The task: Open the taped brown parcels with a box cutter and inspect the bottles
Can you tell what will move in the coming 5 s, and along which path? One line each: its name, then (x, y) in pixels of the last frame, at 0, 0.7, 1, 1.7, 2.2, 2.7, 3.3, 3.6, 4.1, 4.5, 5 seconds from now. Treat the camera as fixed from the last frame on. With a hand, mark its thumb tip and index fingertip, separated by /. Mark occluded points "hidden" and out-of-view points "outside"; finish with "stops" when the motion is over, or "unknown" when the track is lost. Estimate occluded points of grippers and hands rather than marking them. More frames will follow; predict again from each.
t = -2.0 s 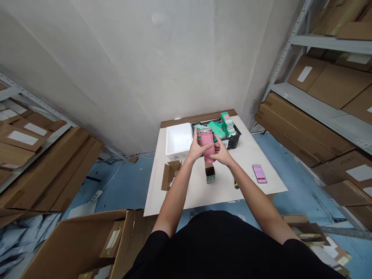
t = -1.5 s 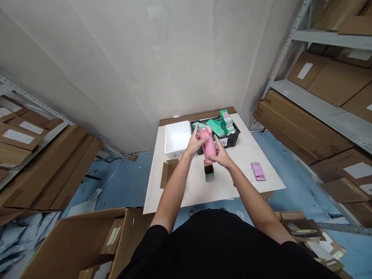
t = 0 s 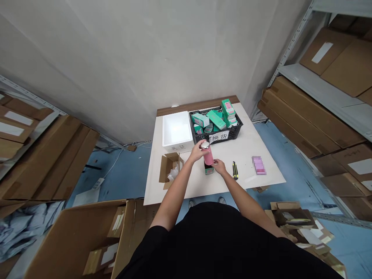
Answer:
pink bottle: (207, 153) (207, 164) (207, 166) (206, 165) hidden hidden hidden hidden hidden hidden hidden
green product box: (209, 168) (208, 168) (207, 167) (206, 166) (207, 167) (206, 166) (206, 159) (218, 129) (220, 111) (218, 112) (222, 111)
left hand: (209, 152)/(206, 141) (209, 170)/(209, 159) (208, 172)/(209, 163) (202, 161)/(202, 156) (205, 170)/(206, 164) (204, 168)/(204, 161) (204, 162)/(202, 156) (214, 133)/(212, 127) (220, 112)/(215, 107) (207, 116)/(203, 110) (170, 160)/(172, 154)
right hand: (211, 164)/(212, 162) (212, 162)/(213, 166) (212, 164)/(213, 166) (211, 162)/(212, 165) (212, 169)/(213, 164) (209, 169)/(211, 165) (207, 159)/(209, 156) (220, 131)/(221, 126) (224, 114)/(223, 109) (218, 116)/(217, 109) (171, 155)/(168, 149)

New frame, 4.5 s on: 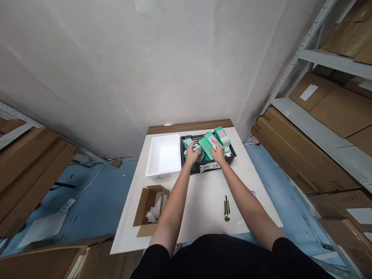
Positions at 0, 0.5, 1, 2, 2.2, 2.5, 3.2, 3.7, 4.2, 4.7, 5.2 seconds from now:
small open cardboard box with wrapping: (151, 208) (152, 214) (162, 206) (330, 275) outside outside hidden hidden hidden hidden hidden
left hand: (199, 148)/(196, 140) (152, 196)/(156, 189) (157, 229)/(157, 228) outside outside outside (178, 242)/(178, 224) outside outside outside (93, 276)/(92, 273)
right hand: (211, 148)/(211, 140) (153, 191)/(152, 183) (165, 225)/(163, 223) outside outside outside (197, 237)/(196, 221) outside/(53, 278) outside outside/(48, 277) (100, 251)/(97, 245)

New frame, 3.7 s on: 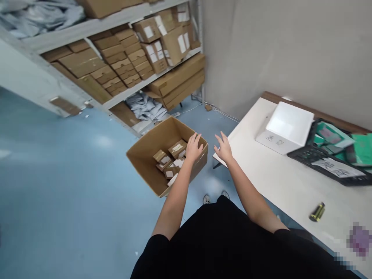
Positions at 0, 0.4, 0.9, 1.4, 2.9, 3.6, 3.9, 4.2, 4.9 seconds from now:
taped brown parcel: (178, 148) (178, 148) (178, 148) (179, 146) (160, 119) (253, 137) (266, 153) (266, 154) (273, 161)
left hand: (202, 145)/(201, 134) (175, 142)/(171, 134) (173, 152)/(170, 148) (178, 154)/(177, 152) (156, 132)/(150, 126) (236, 142)/(237, 134) (248, 155)/(251, 149) (251, 166)/(256, 157) (267, 166)/(268, 150)
right hand: (216, 146)/(215, 136) (186, 136)/(182, 129) (181, 141)/(178, 136) (185, 145)/(185, 142) (176, 121)/(174, 117) (263, 149)/(264, 144) (273, 174)/(273, 168) (279, 157)/(281, 152) (303, 191)/(310, 185)

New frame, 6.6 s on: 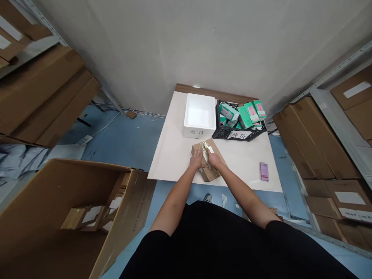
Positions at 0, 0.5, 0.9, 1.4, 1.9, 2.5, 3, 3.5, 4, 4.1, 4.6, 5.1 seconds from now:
yellow and black box cutter: (208, 152) (215, 165) (227, 175) (229, 155) (230, 161) (229, 164) (232, 164) (228, 150) (228, 159) (229, 159) (238, 148) (236, 166)
left hand: (208, 168)/(203, 151) (208, 167)/(203, 150) (208, 166)/(202, 150) (207, 168)/(197, 157) (214, 170)/(209, 157) unknown
right hand: (206, 162)/(207, 148) (216, 175)/(214, 166) (228, 181)/(226, 171) (220, 159)/(230, 152) (231, 162)/(230, 157) (230, 168)/(227, 161) (228, 167)/(233, 161) (221, 152)/(231, 148) (221, 163)/(231, 155) (222, 164)/(231, 156) (236, 151)/(239, 145) (238, 167)/(236, 162)

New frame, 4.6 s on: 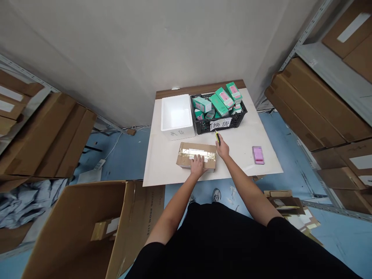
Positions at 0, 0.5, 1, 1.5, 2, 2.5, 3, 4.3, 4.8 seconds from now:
taped brown parcel: (196, 157) (197, 154) (198, 154) (198, 154) (199, 152) (195, 151) (175, 156) (177, 155) (192, 155)
yellow and black box cutter: (218, 138) (221, 157) (222, 156) (226, 159) (223, 139) (209, 151) (192, 151) (188, 150) (187, 142)
right hand: (216, 142)/(219, 135) (221, 158)/(221, 153) (222, 160)/(221, 153) (222, 162)/(226, 156) (214, 145)/(225, 138) (205, 150)/(206, 152) (189, 149)/(192, 152) (184, 154)/(187, 155) (185, 146)/(186, 139)

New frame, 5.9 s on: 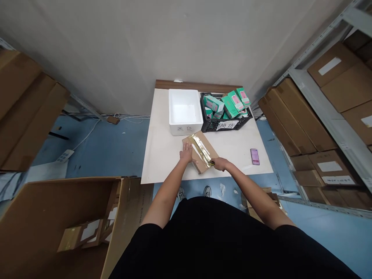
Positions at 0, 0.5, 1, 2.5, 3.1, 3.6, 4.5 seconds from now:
yellow and black box cutter: (212, 162) (225, 155) (219, 142) hidden (223, 136) (218, 144) (228, 155)
left hand: (198, 163)/(192, 145) (198, 163)/(191, 145) (203, 164)/(192, 155) (202, 155)/(194, 149) (199, 160)/(191, 158) (197, 158)/(190, 153) (216, 165)/(212, 151)
right hand: (210, 162)/(211, 161) (218, 160)/(227, 152) (213, 150)/(220, 140) unknown

